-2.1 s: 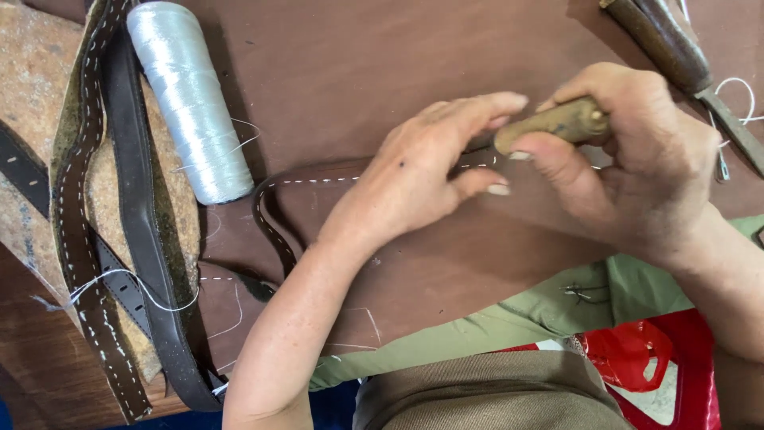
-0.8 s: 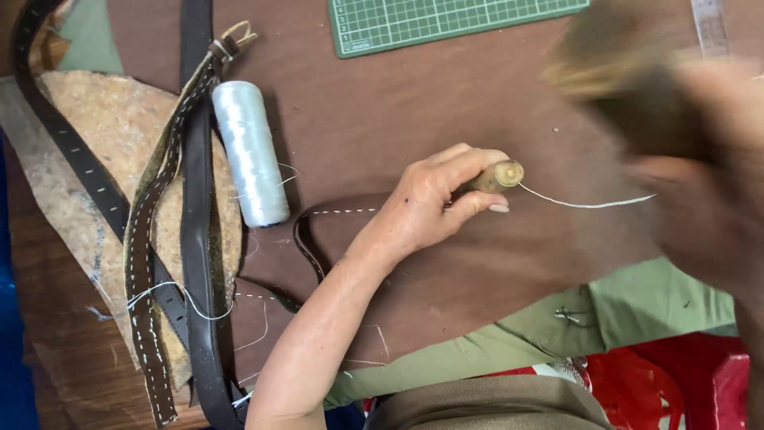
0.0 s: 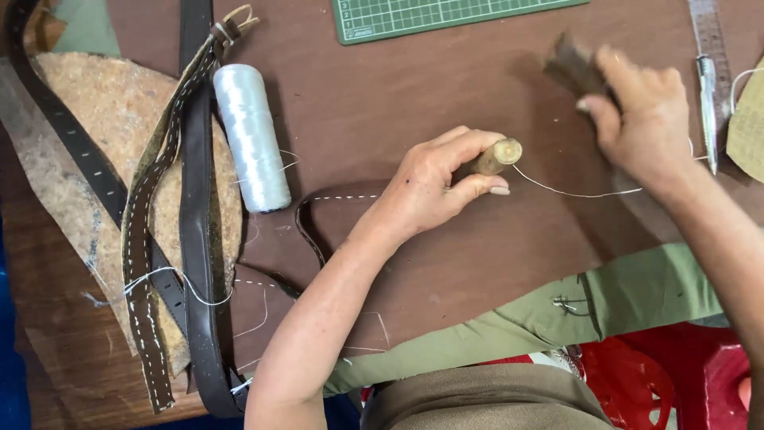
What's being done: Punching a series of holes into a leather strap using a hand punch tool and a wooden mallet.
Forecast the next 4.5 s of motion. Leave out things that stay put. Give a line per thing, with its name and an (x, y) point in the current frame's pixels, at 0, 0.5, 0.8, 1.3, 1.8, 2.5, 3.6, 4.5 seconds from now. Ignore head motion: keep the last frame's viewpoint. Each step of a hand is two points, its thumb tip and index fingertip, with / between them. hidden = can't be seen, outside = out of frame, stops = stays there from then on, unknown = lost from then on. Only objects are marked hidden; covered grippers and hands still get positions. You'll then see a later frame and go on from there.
awl with light wooden handle: (497, 156) (504, 169) (510, 165) (546, 136) (584, 122) (538, 157) (533, 154) (498, 158)
left hand: (503, 185)/(507, 155) (485, 196)/(480, 173) (431, 190)/(440, 174) (432, 193)/(440, 175) (434, 194)/(439, 175) (435, 194)/(441, 174) (434, 192)/(441, 174) (484, 173)/(497, 139)
right hand: (593, 100)/(605, 51) (508, 189)/(503, 147) (492, 180)/(535, 146) (534, 120)/(568, 124) (620, 87)/(605, 111) (533, 136)/(558, 138) (530, 133)/(555, 136) (476, 176)/(492, 140)

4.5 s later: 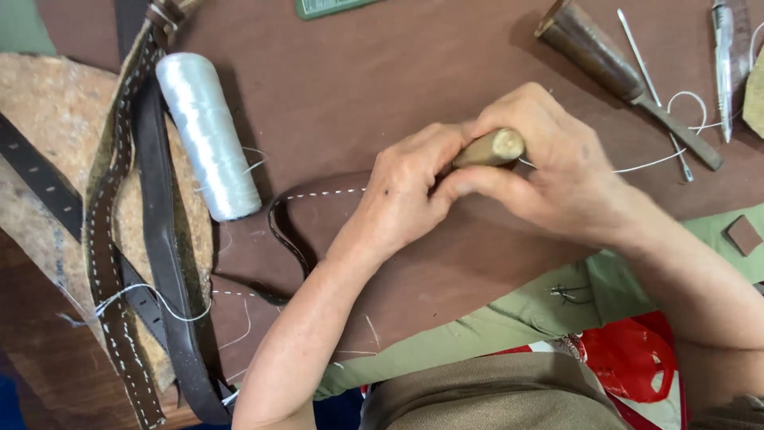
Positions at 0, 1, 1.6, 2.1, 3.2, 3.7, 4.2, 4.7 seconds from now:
awl with light wooden handle: (487, 148) hidden (472, 156) (470, 161) (534, 103) (557, 113) (509, 139) (506, 141)
chisel with thick dark wooden handle (mallet): (611, 67) (488, 137) (593, 44) (567, 84) stops
brown leather strap with one row of white stitches: (328, 186) (328, 186) (328, 186) (312, 188) (308, 188) stops
left hand: (472, 166)/(486, 127) (466, 184)/(458, 173) (475, 189)/(478, 161) (431, 179)/(436, 148) (411, 174)/(413, 159) (405, 172)/(414, 160) (397, 168)/(415, 158) (399, 169)/(414, 158)
right hand: (464, 170)/(480, 128) (555, 171)/(539, 106) (586, 76)/(605, 26) (478, 176)/(459, 140) (504, 105)/(512, 101) (521, 124)/(556, 92) (470, 144)/(492, 128) (468, 145)/(488, 129)

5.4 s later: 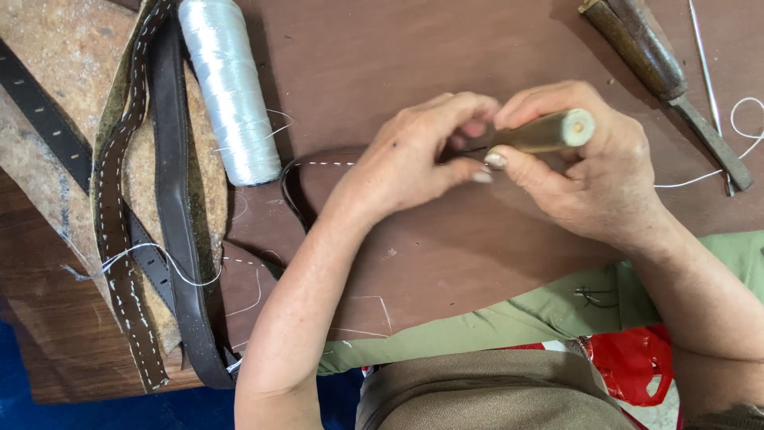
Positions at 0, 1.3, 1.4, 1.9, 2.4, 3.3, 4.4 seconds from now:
awl with light wooden handle: (537, 134) (509, 143) (506, 138) (494, 117) (496, 124) (630, 49) (562, 120)
chisel with thick dark wooden handle (mallet): (652, 66) outside (562, 138) (682, 20) outside stops
left hand: (485, 175)/(497, 118) (501, 164)/(495, 148) (502, 166)/(499, 155) (498, 152)/(470, 147) (480, 155)/(469, 147) (425, 154)/(448, 131) (421, 156)/(447, 130)
right hand: (492, 148)/(516, 116) (696, 164)/outside (577, 181)/(590, 102) (650, 57)/outside (498, 162)/(479, 102) (607, 42)/(634, 42) (519, 126)/(571, 106)

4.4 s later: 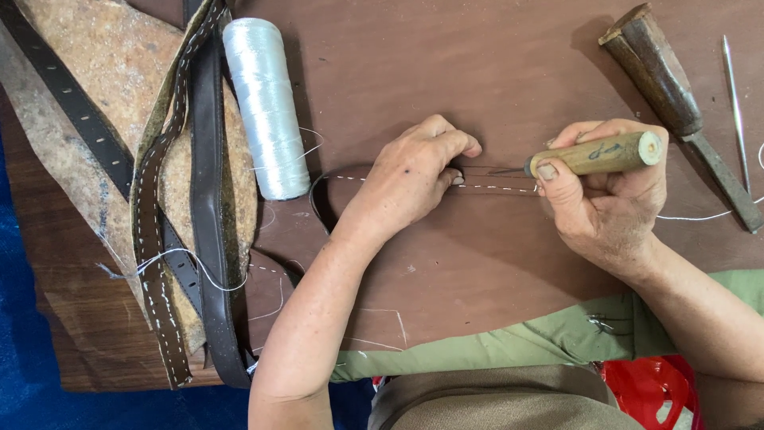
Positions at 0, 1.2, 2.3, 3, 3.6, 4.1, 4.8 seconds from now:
awl with light wooden handle: (587, 158) (534, 170) (526, 155) (512, 168) (532, 150) (538, 167) (544, 165)
chisel with thick dark wooden handle (mallet): (671, 99) (671, 99) outside (578, 170) (686, 87) stops
brown leather strap with one row of white stitches: (352, 173) (380, 175) (378, 176) (378, 176) (378, 176) (352, 170) (353, 170)
left hand: (443, 176)/(471, 154) (503, 182)/(526, 135) (536, 185)/(523, 167) (529, 182)/(517, 168) (541, 186)/(523, 163) (453, 176)/(457, 161) (457, 180)/(457, 165)
right hand: (544, 160)/(597, 145) (503, 179)/(527, 159) (690, 129)/(714, 79) (547, 172)/(556, 147) (615, 138)/(632, 58) (523, 177)/(549, 139) (536, 187)/(527, 141)

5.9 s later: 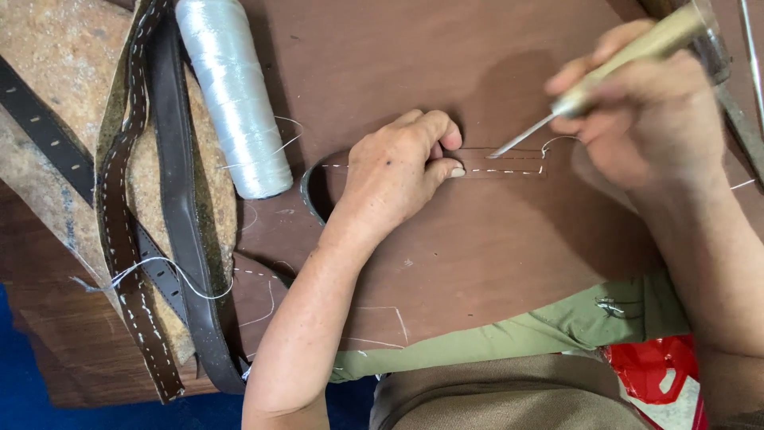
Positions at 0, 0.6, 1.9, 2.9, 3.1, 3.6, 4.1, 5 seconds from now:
awl with light wooden handle: (618, 67) (626, 107) (576, 134) (521, 172) (526, 153) (516, 146) (525, 154) (509, 142)
chisel with thick dark wooden handle (mallet): (714, 60) (714, 60) (714, 60) (714, 60) (714, 60) (714, 60) (692, 23) (742, 21)
brown leather strap with one row of white stitches: (335, 160) (334, 160) (331, 161) (334, 159) (359, 170) stops
left hand: (452, 168)/(447, 154) (440, 170)/(447, 153) (439, 168)/(447, 153) (454, 175)/(461, 141) (514, 221)/(524, 103) (534, 167)/(539, 119) (540, 178)/(540, 147) (526, 166)/(522, 137)
right hand: (606, 83)/(622, 63) (560, 131)/(631, 80) (521, 149)/(580, 109) (481, 187)/(505, 144) (484, 176)/(503, 135) (499, 166)/(535, 146) (667, 67)/outside (702, 54)/outside

